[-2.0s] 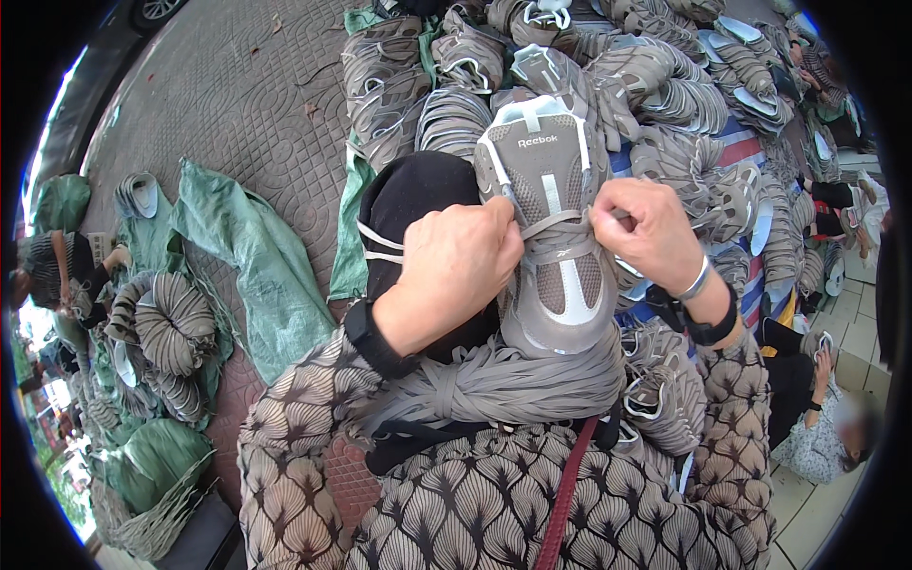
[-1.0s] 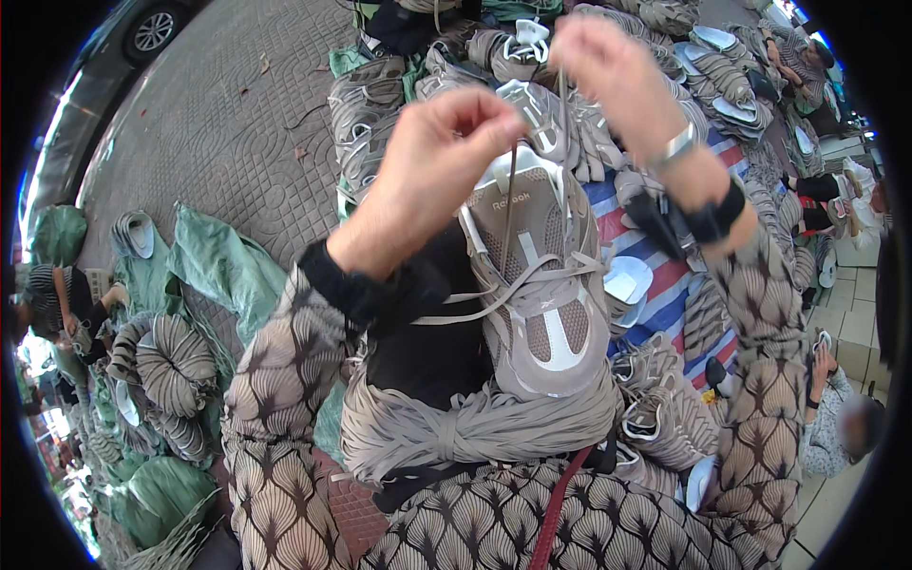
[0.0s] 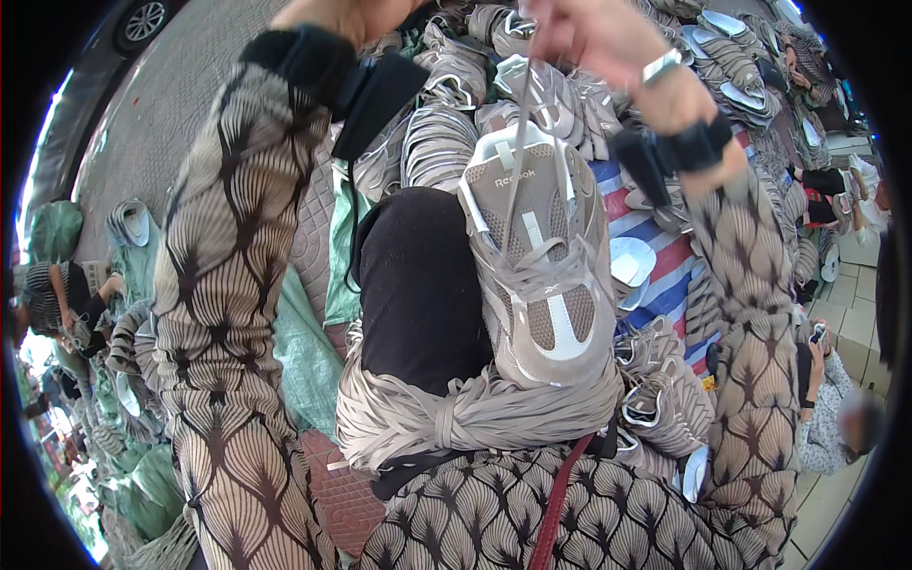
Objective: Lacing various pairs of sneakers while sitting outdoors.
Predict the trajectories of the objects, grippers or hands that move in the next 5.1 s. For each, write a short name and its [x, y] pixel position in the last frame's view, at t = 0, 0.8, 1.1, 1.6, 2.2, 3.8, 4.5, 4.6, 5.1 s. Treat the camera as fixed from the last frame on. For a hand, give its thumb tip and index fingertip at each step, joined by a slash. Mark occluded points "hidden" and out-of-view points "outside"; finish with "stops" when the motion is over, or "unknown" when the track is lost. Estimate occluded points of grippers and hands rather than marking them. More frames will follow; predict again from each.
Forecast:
gray flat shoelace: [527, 249] [547, 237] [559, 238] [552, 239] [530, 249] [542, 244] [552, 261] [530, 262] [534, 248]
left hand: outside [509, 248]/[503, 242] [533, 263]/[534, 251] [522, 274]/[511, 265] [461, 270]/[468, 255] [501, 252]/[495, 243] [494, 317]/[491, 306] [474, 304]/[474, 292] [482, 258]/[488, 250]
right hand: [512, 20]/[503, 52] outside/[599, 12] outside/[601, 10] outside/[612, 10] [636, 4]/[605, 13] outside/[604, 6] [645, 2]/[620, 25] [612, 12]/[594, 43] outside

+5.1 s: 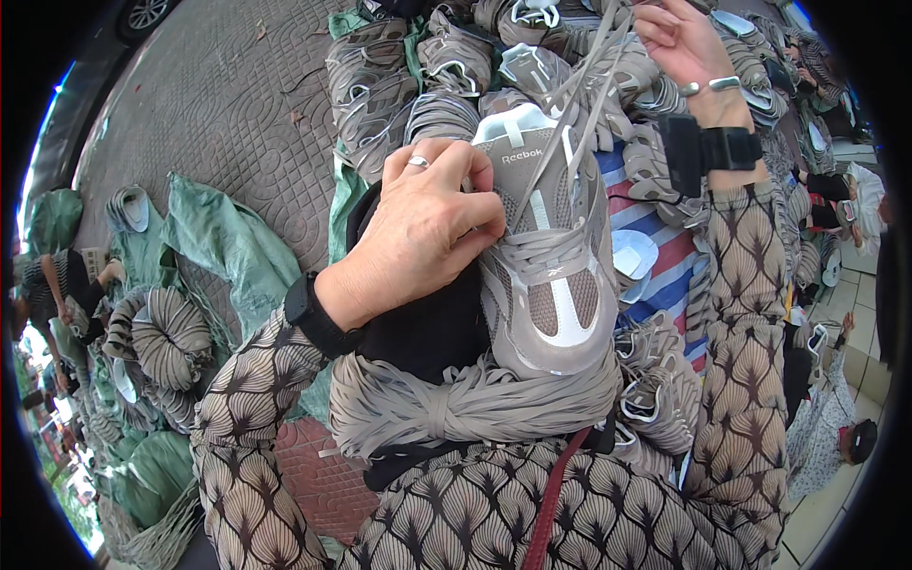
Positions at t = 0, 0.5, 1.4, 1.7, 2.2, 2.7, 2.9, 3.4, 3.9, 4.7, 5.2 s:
gray Reebok sneaker upper: [547, 242] [539, 246] [532, 245] [529, 244] [531, 249] [534, 243] [524, 239] [525, 240] [529, 237] [528, 234] [540, 232]
gray flat shoelace: [536, 231] [563, 237] [555, 234] [564, 170] [543, 238] [538, 234] [522, 235] [533, 239] [535, 229] stops
left hand: [482, 240]/[488, 231] [558, 228]/[554, 222] [525, 265]/[519, 256] [575, 268]/[569, 245] [541, 180]/[525, 141] [482, 85]/[503, 92] [424, 110]/[444, 102] [428, 101]/[453, 76] [382, 107]/[330, 149] [216, 249]/[193, 262] [145, 319]/[152, 306]
right hand: outside outside outside outside outside [551, 65]/[557, 78] [568, 171]/[553, 172] [573, 198]/[570, 182] [581, 225]/[574, 217] [789, 115]/[778, 92] [800, 220]/[795, 212]

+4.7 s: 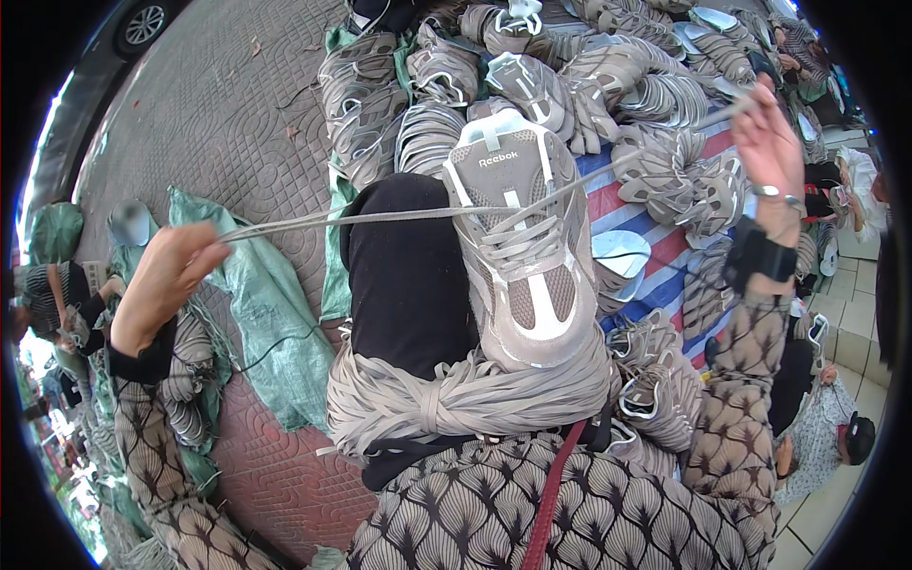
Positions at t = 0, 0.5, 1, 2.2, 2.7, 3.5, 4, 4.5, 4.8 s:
gray Reebok sneaker upper: [522, 239] [535, 238] [530, 236] [541, 234] [550, 233] [533, 238] [526, 253] [534, 246] [533, 247]
gray flat shoelace: [516, 219] [524, 224] [539, 223] [484, 224] [520, 227] [523, 229] [521, 239] [526, 209] [505, 213]
left hand: [220, 250]/[198, 263] [148, 324]/[156, 313] [513, 238]/[502, 221] [215, 225]/[224, 205] [446, 233]/[454, 226] [472, 235]/[468, 232] [479, 244]/[466, 235] [467, 200]/[465, 191] [456, 58]/[462, 64]
right hand: [766, 101]/[754, 79] [791, 209]/[785, 201] [631, 184]/[613, 179] [535, 231]/[526, 201] [577, 212]/[569, 199] [589, 219]/[566, 188] [565, 227]/[577, 221] [498, 20]/[491, 35] [480, 46]/[456, 64]

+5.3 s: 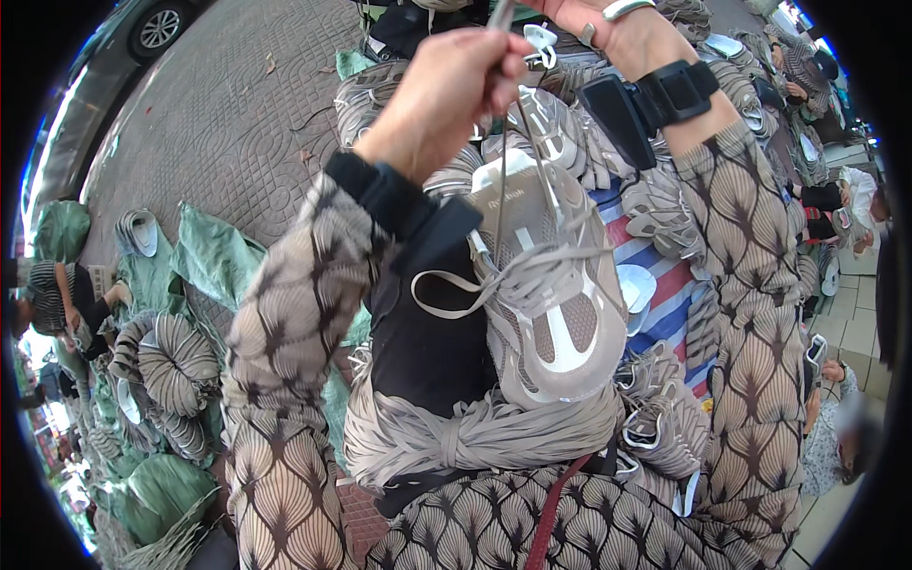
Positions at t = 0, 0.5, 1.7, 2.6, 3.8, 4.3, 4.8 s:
gray Reebok sneaker upper: [547, 279] [549, 284] [538, 295] [536, 291] [529, 286] [533, 308] [492, 289]
gray flat shoelace: [530, 259] [549, 234] [545, 287] [532, 276] [523, 270] [528, 294] [463, 254]
left hand: [514, 33]/[542, 55] [538, 238]/[541, 183] [521, 292]/[516, 275] [512, 216]/[498, 213] [591, 136]/[606, 183] [555, 233]/[531, 254] [361, 260]/[353, 230]
right hand: outside [536, 109]/[520, 137] [561, 130]/[540, 151] outside [696, 113]/[675, 107] [562, 187]/[563, 247] [572, 245]/[589, 271]

